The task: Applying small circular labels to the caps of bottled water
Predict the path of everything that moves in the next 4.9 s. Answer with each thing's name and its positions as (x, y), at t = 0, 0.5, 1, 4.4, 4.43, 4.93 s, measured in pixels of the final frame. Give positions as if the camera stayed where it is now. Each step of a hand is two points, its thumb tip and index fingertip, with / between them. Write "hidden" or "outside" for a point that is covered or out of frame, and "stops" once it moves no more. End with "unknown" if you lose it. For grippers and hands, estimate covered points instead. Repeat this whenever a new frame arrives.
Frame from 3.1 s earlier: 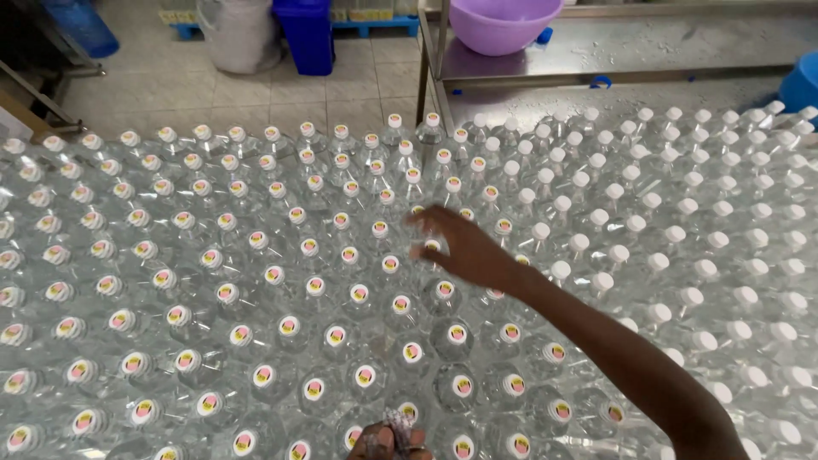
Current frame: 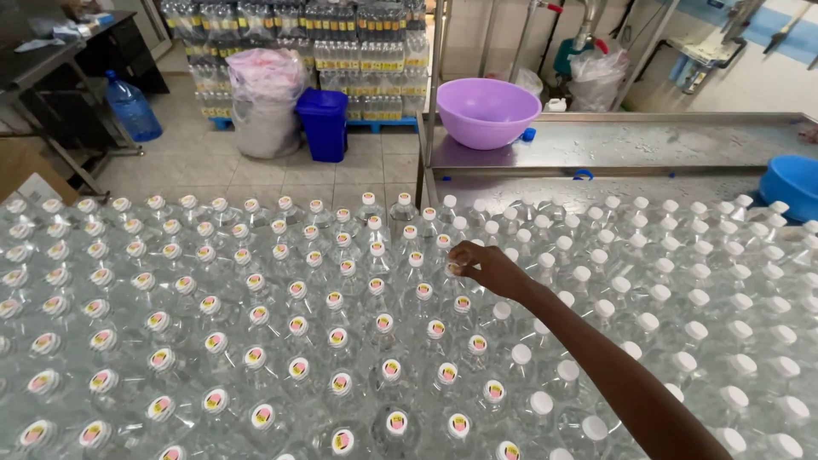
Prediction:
right hand: (452, 272)/(450, 257) (457, 292)/(443, 277) (473, 293)/(457, 281) (453, 289)/(447, 271) (452, 287)/(444, 267) (381, 421)/(364, 393)

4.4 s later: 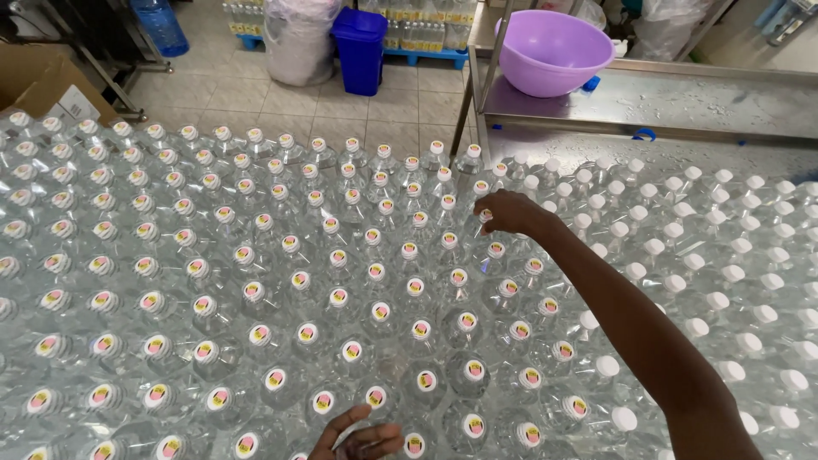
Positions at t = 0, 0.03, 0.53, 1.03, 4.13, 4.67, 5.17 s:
left hand: (354, 433)/(365, 412) (356, 430)/(366, 405) (402, 339)/(409, 312) (437, 365)/(434, 316) unknown
right hand: (482, 234)/(476, 215) (481, 232)/(474, 211) (418, 357)/(400, 329) (431, 341)/(421, 339) (477, 216)/(491, 186) (493, 216)/(499, 175) outside/(574, 443)

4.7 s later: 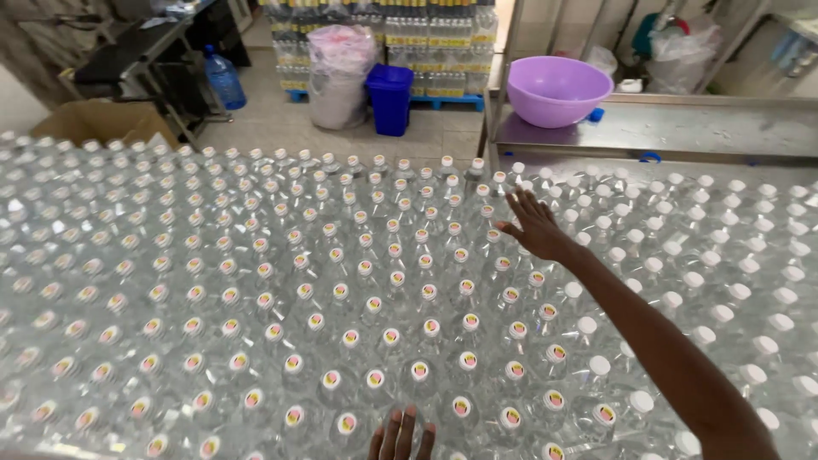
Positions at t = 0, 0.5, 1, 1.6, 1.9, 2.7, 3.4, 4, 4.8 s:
left hand: (446, 457)/(428, 423) outside outside unknown
right hand: (498, 223)/(505, 190) outside/(562, 409) outside unknown

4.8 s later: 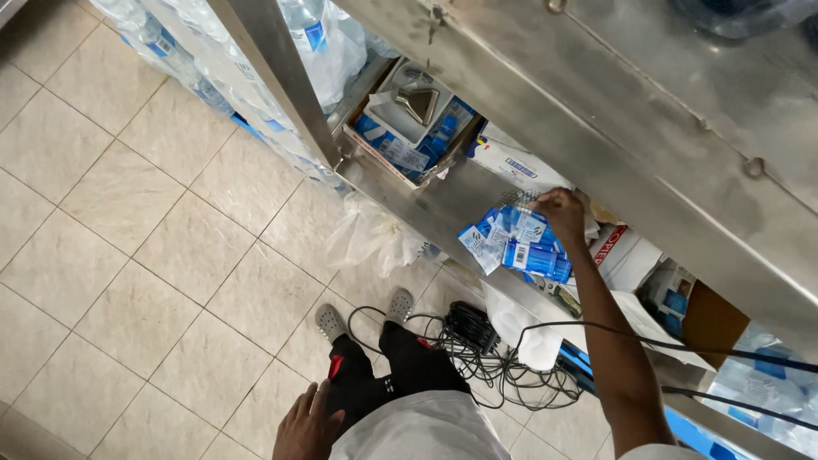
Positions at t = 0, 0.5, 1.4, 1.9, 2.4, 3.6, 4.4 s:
dark patterned sticker sheet: (525, 201) (358, 297) outside (463, 326) (390, 307) outside outside
left hand: (342, 411)/(326, 379) (280, 425)/(290, 398) outside (434, 303)/(437, 302) (368, 310)/(395, 303) outside outside
right hand: (528, 203)/(540, 202) (366, 301)/(372, 271) outside (467, 335)/(470, 331) (404, 306)/(405, 288) outside outside

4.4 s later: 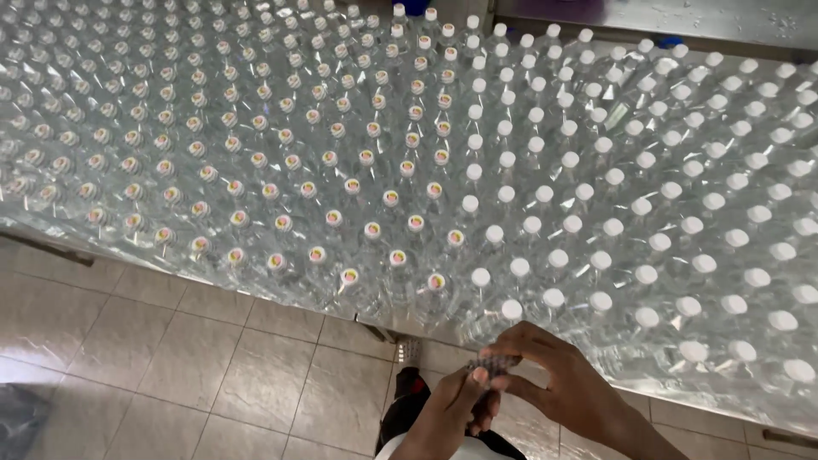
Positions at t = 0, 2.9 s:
dark patterned sticker sheet: (492, 367) (347, 220)
left hand: (481, 362)/(492, 400) (347, 221)/(375, 234)
right hand: (491, 373)/(481, 352) (346, 218)/(345, 207)

